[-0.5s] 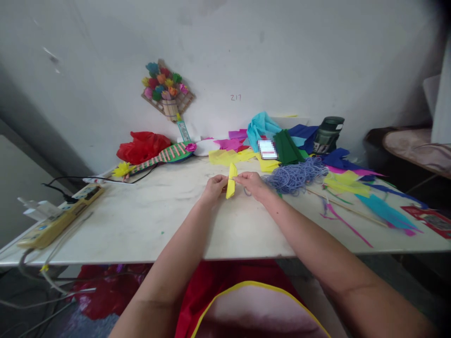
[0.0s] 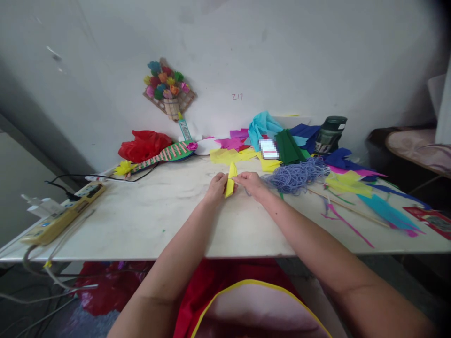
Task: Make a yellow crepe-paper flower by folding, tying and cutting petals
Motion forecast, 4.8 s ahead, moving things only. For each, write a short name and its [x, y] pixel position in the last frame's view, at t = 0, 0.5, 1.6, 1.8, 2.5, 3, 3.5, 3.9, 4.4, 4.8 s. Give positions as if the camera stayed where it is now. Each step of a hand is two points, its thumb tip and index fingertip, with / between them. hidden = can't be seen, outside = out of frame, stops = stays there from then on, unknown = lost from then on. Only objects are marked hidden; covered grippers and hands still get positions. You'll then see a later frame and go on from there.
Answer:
strand of lavender yarn: [234, 179] [233, 179] hidden hidden hidden [232, 186] [237, 191] stops

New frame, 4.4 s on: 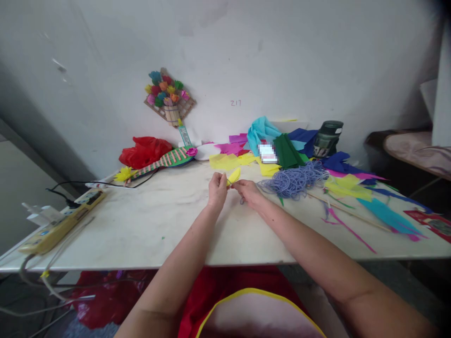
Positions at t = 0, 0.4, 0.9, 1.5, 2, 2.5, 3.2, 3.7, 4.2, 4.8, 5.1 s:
folded yellow crepe paper: [233, 177] [233, 176] [237, 176] [234, 179] [229, 186] [231, 178] [229, 186] [234, 189] [233, 193] [234, 199] [235, 199]
strand of lavender yarn: [240, 196] [239, 197] [241, 197] [240, 196] [238, 197] [229, 185] [229, 184] [240, 197] [240, 197] hidden hidden
left hand: [225, 174]/[224, 182] [224, 173]/[223, 180] [230, 181]/[231, 184] [226, 178]/[224, 184] [225, 178]/[223, 186] [223, 176]/[221, 179] [220, 175]/[220, 183] [234, 187]/[231, 192] [232, 191]/[233, 195] [230, 193]/[231, 195] [233, 191]/[231, 195]

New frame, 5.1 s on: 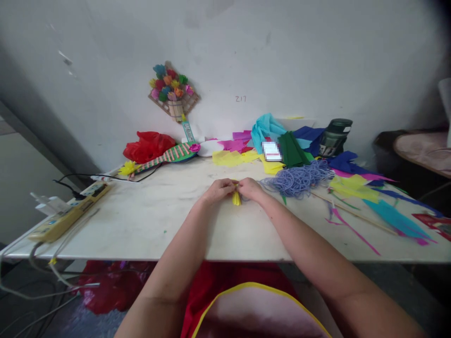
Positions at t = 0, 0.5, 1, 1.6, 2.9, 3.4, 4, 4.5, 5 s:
strand of lavender yarn: hidden hidden hidden [232, 177] [233, 175] [237, 174] [241, 182] [243, 179] [235, 182]
right hand: [238, 188]/[237, 191] [236, 189]/[235, 194] [232, 187]/[235, 190] [232, 182]/[235, 188] [235, 181]/[239, 187] [237, 180]/[239, 185] [245, 175]/[244, 176] [255, 170]/[254, 166] [240, 184]/[236, 187]

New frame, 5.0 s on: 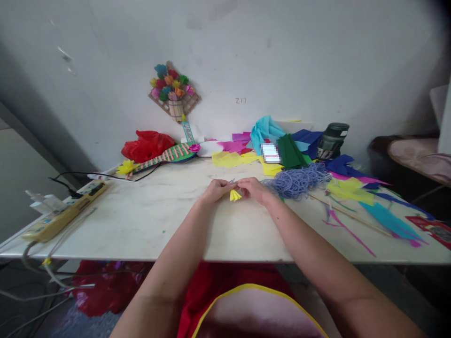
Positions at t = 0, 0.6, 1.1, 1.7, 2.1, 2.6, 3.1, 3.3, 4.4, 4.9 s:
left hand: [237, 185]/[233, 191] [238, 190]/[233, 195] [239, 190]/[232, 195] [238, 188]/[232, 192] [235, 181]/[231, 186] [233, 177]/[234, 175] [232, 188]/[236, 186] [230, 190]/[233, 189] [217, 174]/[217, 173] [219, 177]/[219, 173]

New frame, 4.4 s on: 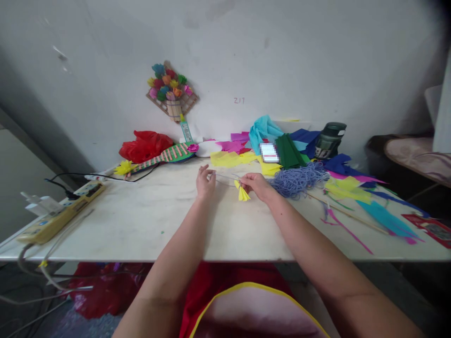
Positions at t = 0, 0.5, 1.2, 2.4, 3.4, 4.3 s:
folded yellow crepe paper: [242, 192] [238, 195] [232, 197] stops
strand of lavender yarn: [227, 177] [230, 185] [209, 185] stops
left hand: [216, 174]/[216, 173] [217, 177]/[217, 173] [237, 187]/[233, 184] [234, 187]/[230, 183] [233, 186]/[231, 188] [234, 186]/[231, 190]

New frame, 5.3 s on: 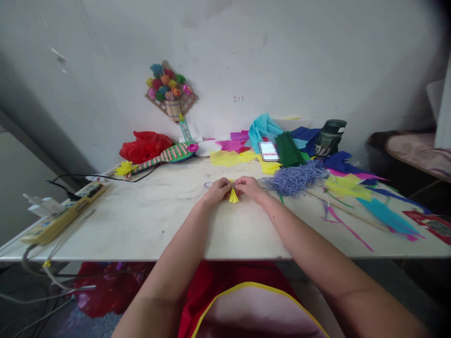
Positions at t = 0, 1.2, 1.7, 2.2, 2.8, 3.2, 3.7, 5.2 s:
strand of lavender yarn: [210, 185] [232, 186] [234, 186] [233, 185] [234, 187] [233, 189] [232, 188] [233, 181]

